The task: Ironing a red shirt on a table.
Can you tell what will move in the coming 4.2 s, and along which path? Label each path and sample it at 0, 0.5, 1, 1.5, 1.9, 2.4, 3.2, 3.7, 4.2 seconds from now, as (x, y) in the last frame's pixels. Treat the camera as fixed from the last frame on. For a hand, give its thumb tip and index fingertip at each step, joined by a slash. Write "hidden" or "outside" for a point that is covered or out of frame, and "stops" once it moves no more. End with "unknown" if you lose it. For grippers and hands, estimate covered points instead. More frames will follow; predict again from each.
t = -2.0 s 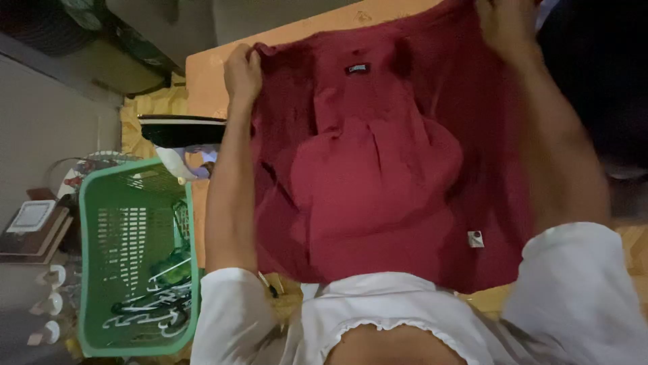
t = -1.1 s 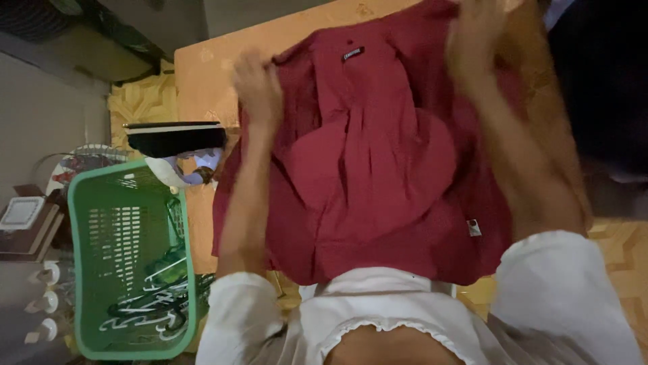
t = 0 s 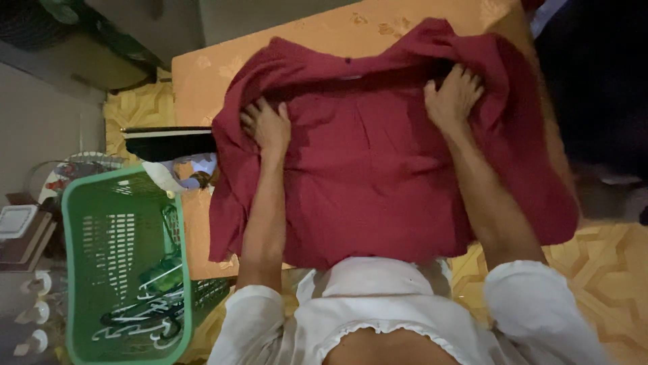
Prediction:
red shirt: (377, 152) (376, 152) (375, 145) (374, 145) (365, 132) (372, 131) (373, 136) stops
left hand: (282, 105)/(259, 99) (271, 99)/(262, 104) (247, 101)/(230, 96) (247, 84)/(240, 91) (230, 74)/(236, 87) (248, 64)/(246, 67) (290, 233)/(276, 212) (271, 233)/(267, 231) (299, 238)/(300, 228)
right hand: (432, 84)/(457, 69) (442, 70)/(454, 68) (447, 70)/(462, 70) (446, 87)/(450, 83) (465, 57)/(453, 72) (456, 40)/(459, 48) (477, 195)/(479, 180) (498, 214)/(487, 202) (500, 223)/(492, 211)

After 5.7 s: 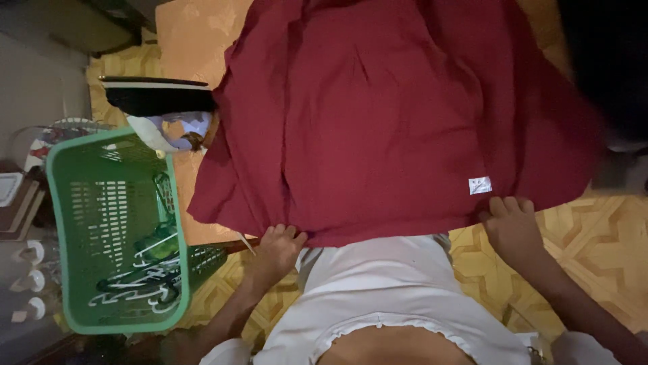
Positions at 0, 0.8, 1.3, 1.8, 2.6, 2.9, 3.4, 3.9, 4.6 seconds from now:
red shirt: (377, 120) (379, 117) (377, 111) (378, 110) (379, 112) (378, 105) (379, 100) (378, 106) (378, 106)
left hand: (299, 245)/(301, 237) (287, 161)/(280, 147) (277, 99)/(264, 77) (322, 69)/(315, 45) (299, 42)/(285, 33) (305, 35)/(284, 27) (320, 47)/(309, 19) (340, 51)/(325, 19) (376, 165)/(381, 130)
right hand: (489, 223)/(488, 218) (509, 79)/(522, 70) (509, 5)/(508, 2) unknown

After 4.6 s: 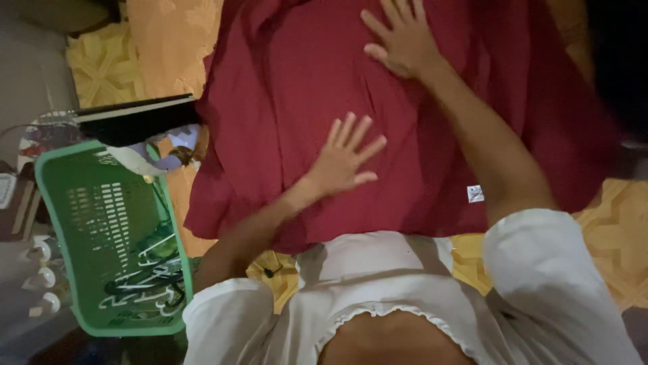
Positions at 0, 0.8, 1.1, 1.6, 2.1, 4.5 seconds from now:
white and black clothes iron: (144, 131) (144, 131) (144, 131) (141, 130) (134, 110) (376, 18)
left hand: (374, 174)/(380, 138) (378, 212)/(387, 171) (218, 160)/(177, 153) (134, 171)/(89, 190) (122, 129)/(103, 132) outside
right hand: (366, 48)/(365, 14) (382, 31)/outside (386, 34)/outside (399, 22)/outside (395, 25)/outside outside

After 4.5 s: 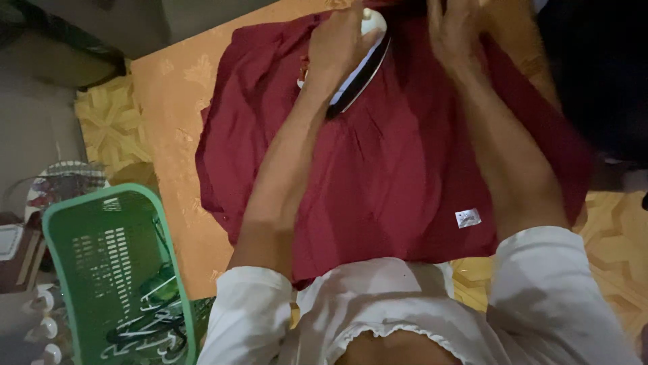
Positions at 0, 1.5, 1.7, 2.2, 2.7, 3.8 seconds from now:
white and black clothes iron: (349, 69) (350, 72) (368, 74) (314, 95) (367, 96) (342, 119)
left hand: (374, 32)/(361, 8) (378, 37)/(363, 19) (397, 45)/(384, 27) (335, 63)/(316, 39) (400, 75)/(385, 55) (366, 93)/(345, 78)
right hand: outside (473, 23)/(472, 24) (474, 25)/(475, 12) (475, 25)/(474, 17) (485, 18)/outside (484, 28)/outside

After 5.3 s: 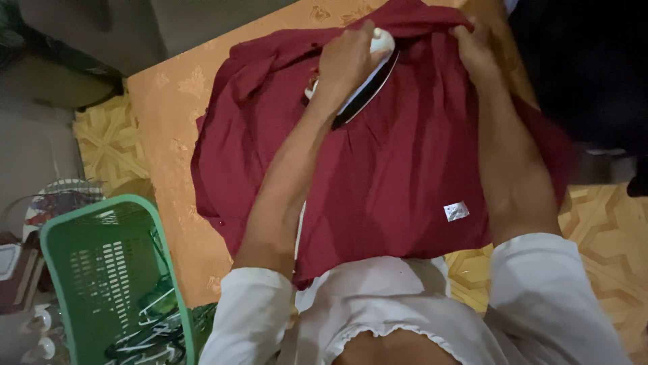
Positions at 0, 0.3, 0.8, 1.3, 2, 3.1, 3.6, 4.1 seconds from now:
white and black clothes iron: (354, 79) (324, 103) (347, 83) (309, 119) (351, 154) (322, 160) (340, 168) (352, 160)
left hand: (385, 49)/(370, 34) (346, 77)/(330, 59) (374, 57)/(358, 41) (327, 93)/(306, 79) (373, 143)/(360, 128) (340, 143)/(320, 127) (357, 157)/(337, 145) (376, 151)/(357, 130)
right hand: (457, 31)/(454, 23) (460, 29)/(451, 26) (458, 29)/(451, 24) (459, 29)/(453, 28) (459, 31)/(453, 22) (455, 20)/(467, 23) (452, 120)/(479, 89) (491, 118)/(500, 98)

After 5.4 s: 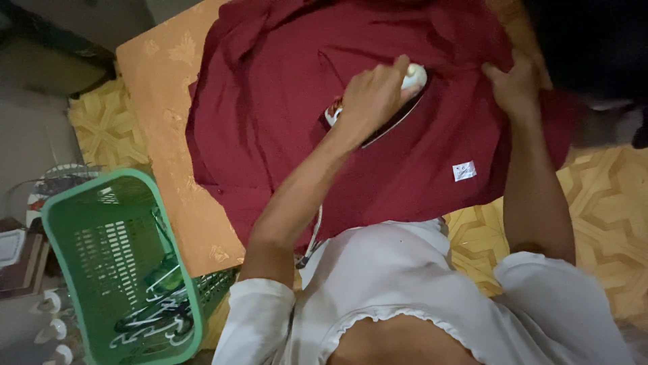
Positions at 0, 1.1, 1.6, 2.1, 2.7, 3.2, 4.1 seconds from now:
red shirt: (359, 118) (365, 113) (365, 116) (357, 110) (356, 107) (356, 107) (343, 113)
white and black clothes iron: (383, 105) (322, 115) (383, 79) (282, 117) (302, 104) (291, 114) (281, 118)
left hand: (418, 83)/(402, 69) (344, 90)/(322, 84) (415, 49)/(399, 37) (284, 83)/(265, 85) (287, 69)/(278, 57) (214, 112)/(184, 109) (150, 153)/(148, 157)
right hand: (489, 67)/(494, 57) (430, 30)/outside outside outside (318, 84)/(313, 85) (301, 99)/(299, 88) (269, 119)/(268, 73)

